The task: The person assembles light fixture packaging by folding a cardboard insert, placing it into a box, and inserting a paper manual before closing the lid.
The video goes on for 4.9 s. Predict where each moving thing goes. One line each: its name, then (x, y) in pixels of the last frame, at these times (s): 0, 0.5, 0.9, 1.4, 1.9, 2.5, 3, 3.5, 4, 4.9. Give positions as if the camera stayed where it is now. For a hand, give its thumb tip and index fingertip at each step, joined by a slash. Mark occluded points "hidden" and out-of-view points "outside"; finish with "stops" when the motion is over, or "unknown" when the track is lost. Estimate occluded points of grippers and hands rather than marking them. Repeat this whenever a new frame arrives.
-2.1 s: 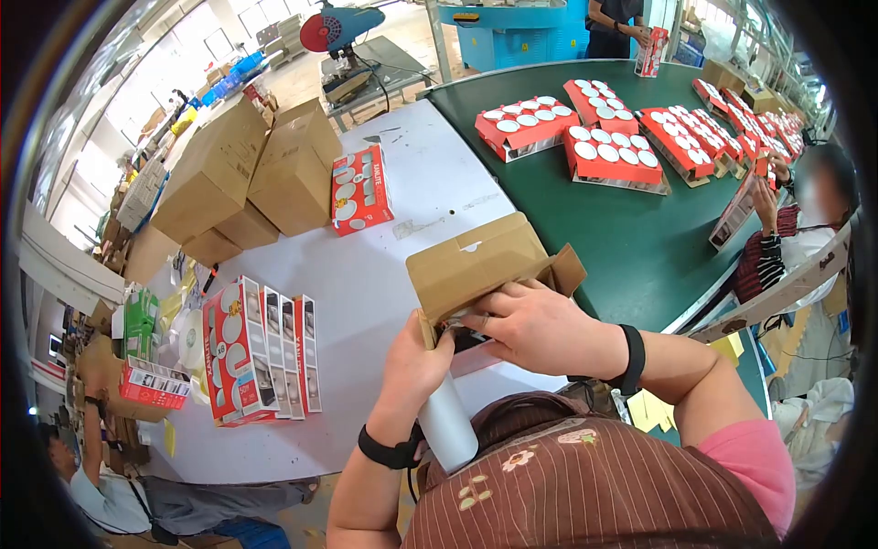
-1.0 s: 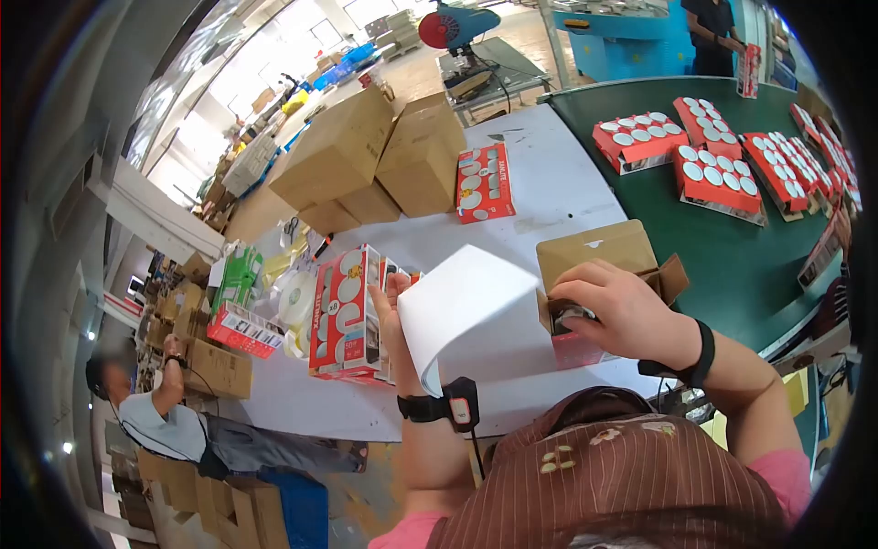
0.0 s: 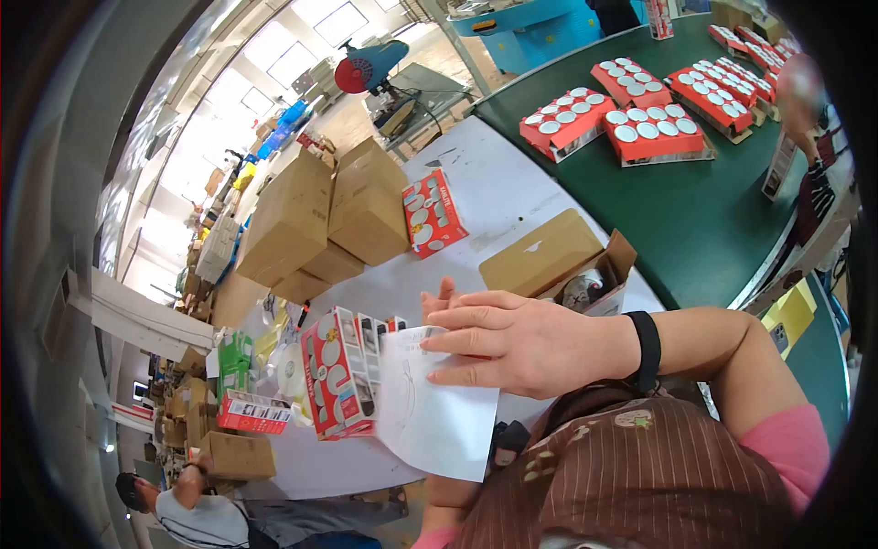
red Xanlite light box: (569, 281) (593, 295) (601, 303) (587, 302) (568, 285) (565, 284) (564, 292) (569, 296) (573, 301) (614, 311)
white paper manual: (436, 405) (532, 186) (572, 235) (573, 264) (560, 306) (563, 314) hidden hidden hidden hidden
left hand: (425, 327)/(438, 302) (584, 327)/(573, 301) (580, 335)/(575, 313) (541, 341)/(531, 322) (528, 337)/(507, 305) (528, 338)/(517, 307) (516, 341)/(487, 313) (520, 325)/(480, 293) (513, 333)/(515, 304) (551, 337)/(552, 324)
right hand: (491, 376)/(442, 372) (621, 155)/(610, 144) (631, 185)/(620, 176) (624, 207)/(605, 203) (609, 272)/(607, 268) (610, 298)/(614, 294) (613, 309)/(613, 306) (611, 273)/(601, 225) (603, 264)/(612, 244) (636, 314)/(613, 290)

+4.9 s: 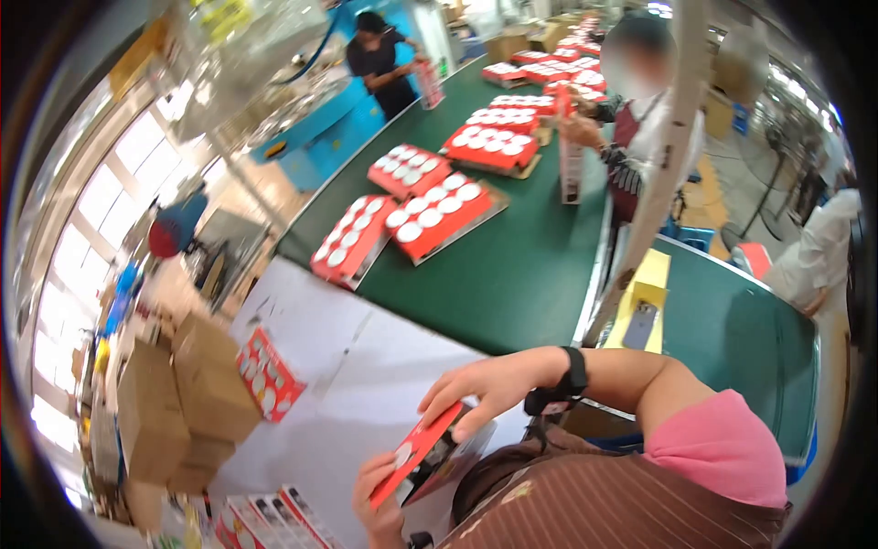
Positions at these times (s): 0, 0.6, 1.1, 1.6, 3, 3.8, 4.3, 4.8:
red Xanlite light box: (425, 453) (430, 443) (436, 443) (409, 421) (442, 412) (367, 491) (242, 543) (235, 530)
left hand: (398, 477)/(393, 466) (408, 493)/(403, 460) (433, 493)/(408, 452) (410, 456)/(385, 420) (448, 459)/(411, 429) (353, 541)/(309, 519) outside unknown
right hand: (455, 435)/(425, 422) (459, 437)/(424, 430) (471, 437)/(426, 441) (436, 458)/(427, 451) (444, 448)/(454, 445) (476, 352)/(475, 352) (411, 408)/(407, 407) unknown

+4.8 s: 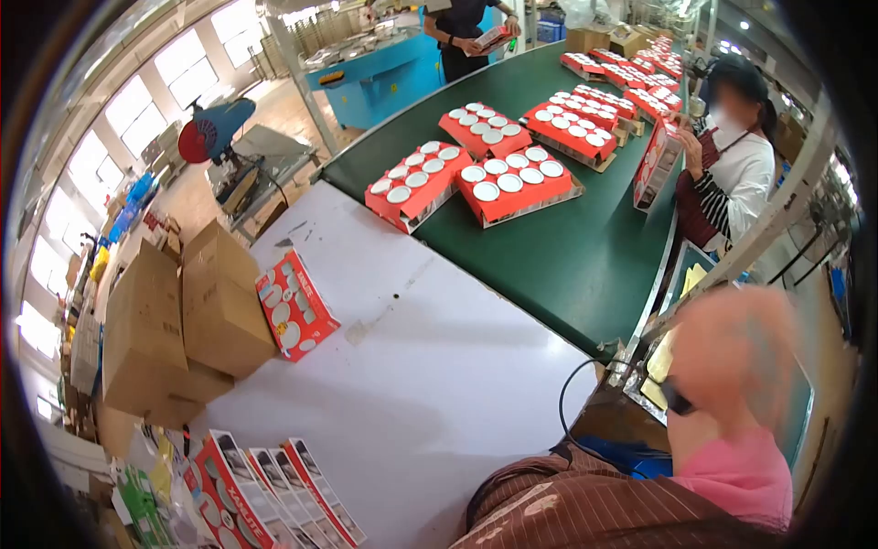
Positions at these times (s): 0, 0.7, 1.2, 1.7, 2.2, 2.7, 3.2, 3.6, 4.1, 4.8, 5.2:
red insert tray with eight lights: (514, 180) (514, 180) (507, 200) (501, 218) (489, 256) (483, 276) (481, 371) (476, 370) (470, 360) (477, 359) (469, 354)
red Xanlite light box: (528, 207) (528, 207) (525, 230) (523, 251) (491, 312) (482, 336) (494, 432) stops

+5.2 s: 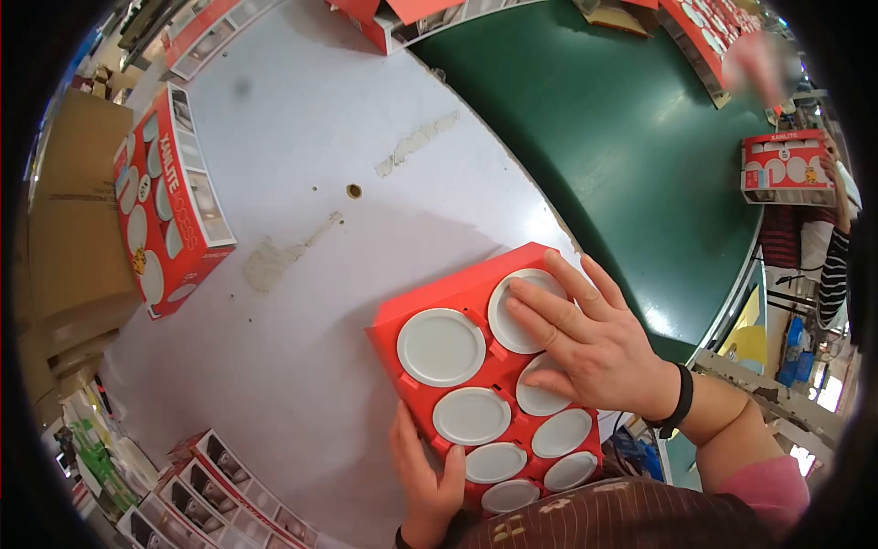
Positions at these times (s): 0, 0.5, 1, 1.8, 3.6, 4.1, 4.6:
red insert tray with eight lights: (501, 384) (524, 456) (564, 526) hidden hidden hidden hidden
left hand: (447, 447)/(399, 402) (459, 435)/(400, 398) (450, 427)/(410, 392) (492, 476)/(471, 432) unknown
right hand: (532, 380)/(520, 303) (501, 415)/(485, 346) (568, 396)/(560, 364) (565, 430)/(564, 379) unknown

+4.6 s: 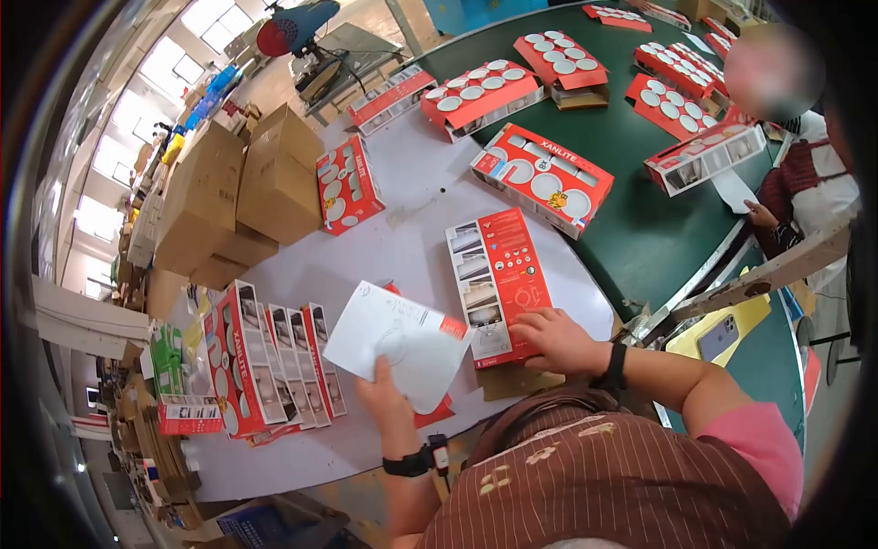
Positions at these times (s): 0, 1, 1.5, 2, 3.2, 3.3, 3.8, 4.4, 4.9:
red Xanlite light box: (499, 288) (499, 286) (497, 298) (496, 308) (504, 321) (504, 331) (526, 310) stops
white paper manual: (398, 343) hidden hidden (387, 237) (385, 272) (380, 284) (437, 266) (443, 264) (447, 266)
left hand: (383, 357)/(366, 345) (472, 313)/(459, 298) unknown
right hand: (528, 354)/(515, 335) (492, 296)/(506, 234) unknown

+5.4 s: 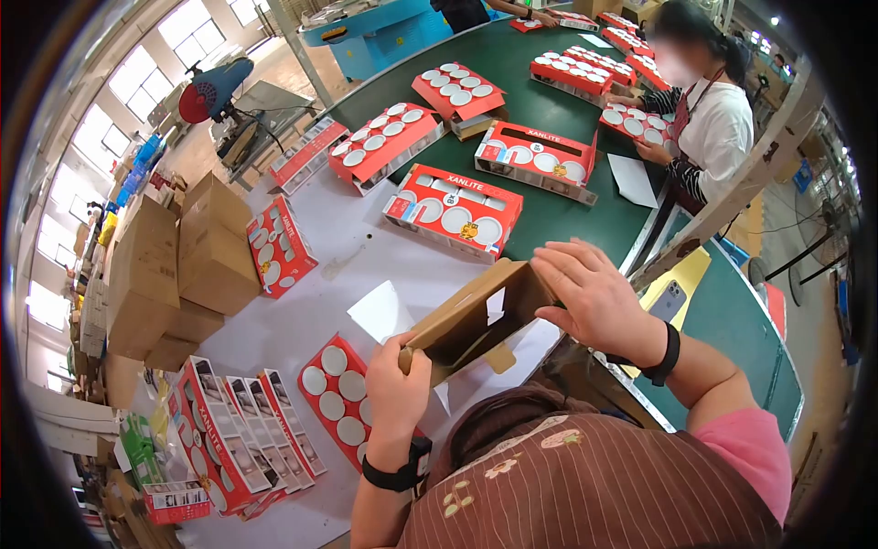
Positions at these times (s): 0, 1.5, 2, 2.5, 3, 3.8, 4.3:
red insert tray with eight lights: (346, 401) (346, 401) (354, 413) (360, 424) (485, 377) (459, 362) (438, 350)
red Xanlite light box: (480, 327) (395, 284) stops
white paper manual: (384, 316) (332, 478) (360, 476) (389, 480) (491, 434) (460, 412) (440, 401)
left hand: (420, 352)/(414, 335) (303, 456)/(314, 441) (330, 435)/(346, 438) (340, 450)/(351, 448) (455, 396)/(453, 404) (424, 378)/(426, 380) (406, 366)/(409, 367)
right hand: (539, 320)/(541, 270) (452, 379)/(450, 375) (368, 396)/(379, 390) (376, 413)/(390, 405) (510, 369)/(511, 358) (466, 335)/(484, 340) (442, 320)/(463, 327)

